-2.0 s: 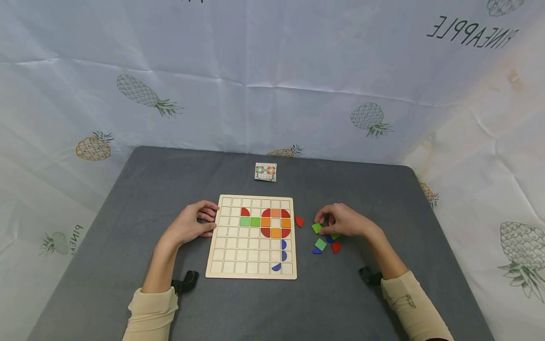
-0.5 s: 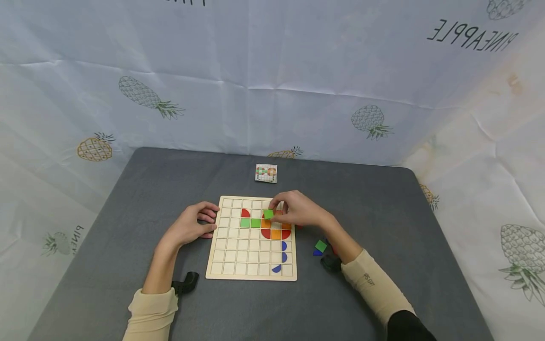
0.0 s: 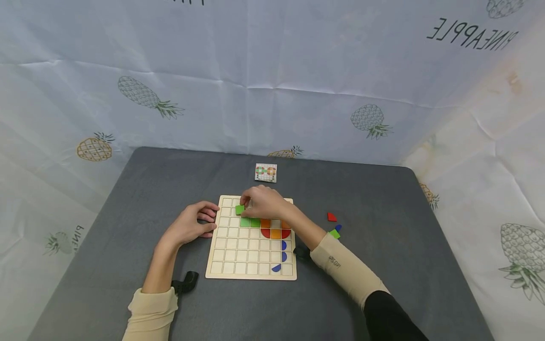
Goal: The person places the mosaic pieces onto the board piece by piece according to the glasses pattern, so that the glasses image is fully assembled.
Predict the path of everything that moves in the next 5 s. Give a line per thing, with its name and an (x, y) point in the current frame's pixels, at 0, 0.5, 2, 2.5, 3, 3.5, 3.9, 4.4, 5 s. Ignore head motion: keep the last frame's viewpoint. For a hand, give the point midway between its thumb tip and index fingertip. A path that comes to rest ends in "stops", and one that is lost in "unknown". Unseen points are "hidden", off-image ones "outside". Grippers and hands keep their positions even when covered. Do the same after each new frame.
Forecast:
red quarter-circle tile: hidden hidden (299, 223) (301, 224) (301, 221) (275, 213) (241, 213) (225, 211) (225, 213)
right hand: (239, 213) (234, 216) (298, 227) (303, 227) (302, 225) (276, 216) (242, 214) (224, 214) (225, 215)

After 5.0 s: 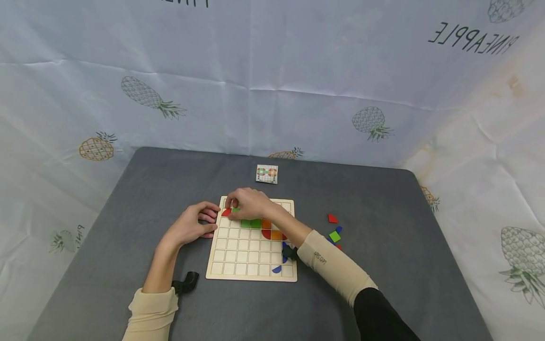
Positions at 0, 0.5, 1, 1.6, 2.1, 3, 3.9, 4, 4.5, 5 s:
green square tile: (335, 237) (335, 237) (335, 237) (335, 237) (333, 234) (302, 224) (231, 221) (228, 221) stops
right hand: (226, 215) (251, 209) (296, 216) (334, 238) (333, 238) (301, 228) (227, 224) (224, 224) stops

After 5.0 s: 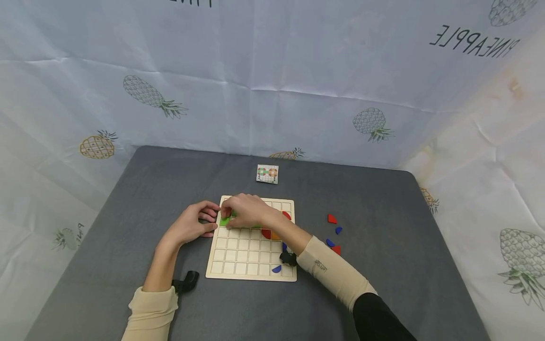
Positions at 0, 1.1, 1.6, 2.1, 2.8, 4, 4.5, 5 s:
red quarter-circle tile: (332, 219) hidden (332, 219) (331, 217) (312, 214) (244, 212) (226, 221) (225, 232)
right hand: (223, 226) (315, 223) (330, 221) (331, 221) (311, 218) (241, 215) (224, 221) (218, 231)

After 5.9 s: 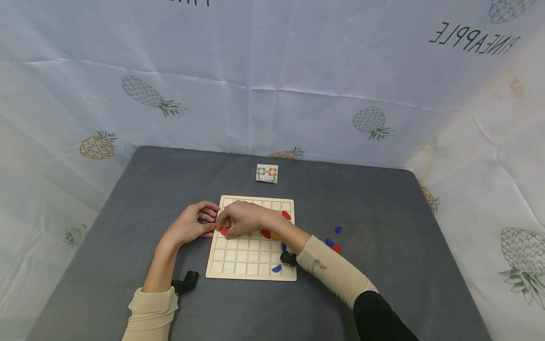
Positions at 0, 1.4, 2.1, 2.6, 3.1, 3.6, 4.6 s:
light green square tile: (321, 247) (321, 247) (321, 247) (318, 244) (295, 232) (257, 229) (234, 233)
right hand: (219, 236) (309, 243) (321, 251) (319, 248) (294, 238) (256, 233) (232, 237)

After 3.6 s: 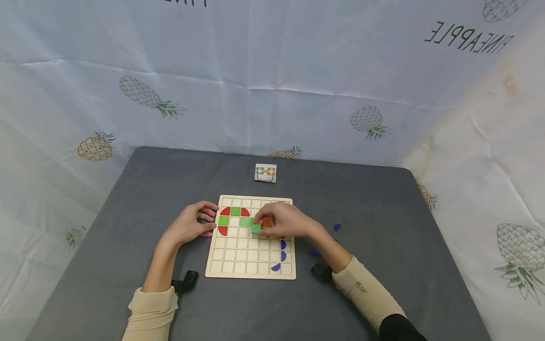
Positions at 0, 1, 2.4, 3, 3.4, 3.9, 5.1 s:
light green square tile: (256, 228) (233, 232) stops
red quarter-circle tile: (335, 249) (335, 249) (335, 249) (335, 249) (335, 249) (333, 248) (257, 232)
right hand: (255, 233) (231, 237) (273, 229) (329, 252) (336, 255) (334, 254) (253, 236)

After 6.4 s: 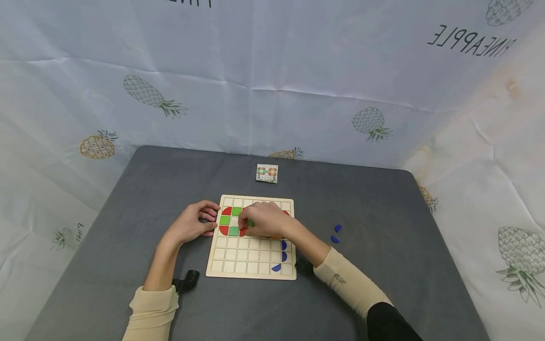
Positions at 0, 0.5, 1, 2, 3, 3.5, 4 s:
blue semicircle tile: (338, 228) (338, 228) (338, 228) (337, 228) (269, 230) (229, 242) (223, 241)
right hand: (241, 234) (254, 230) (304, 221) (339, 232) (268, 233) (226, 246) (219, 244)

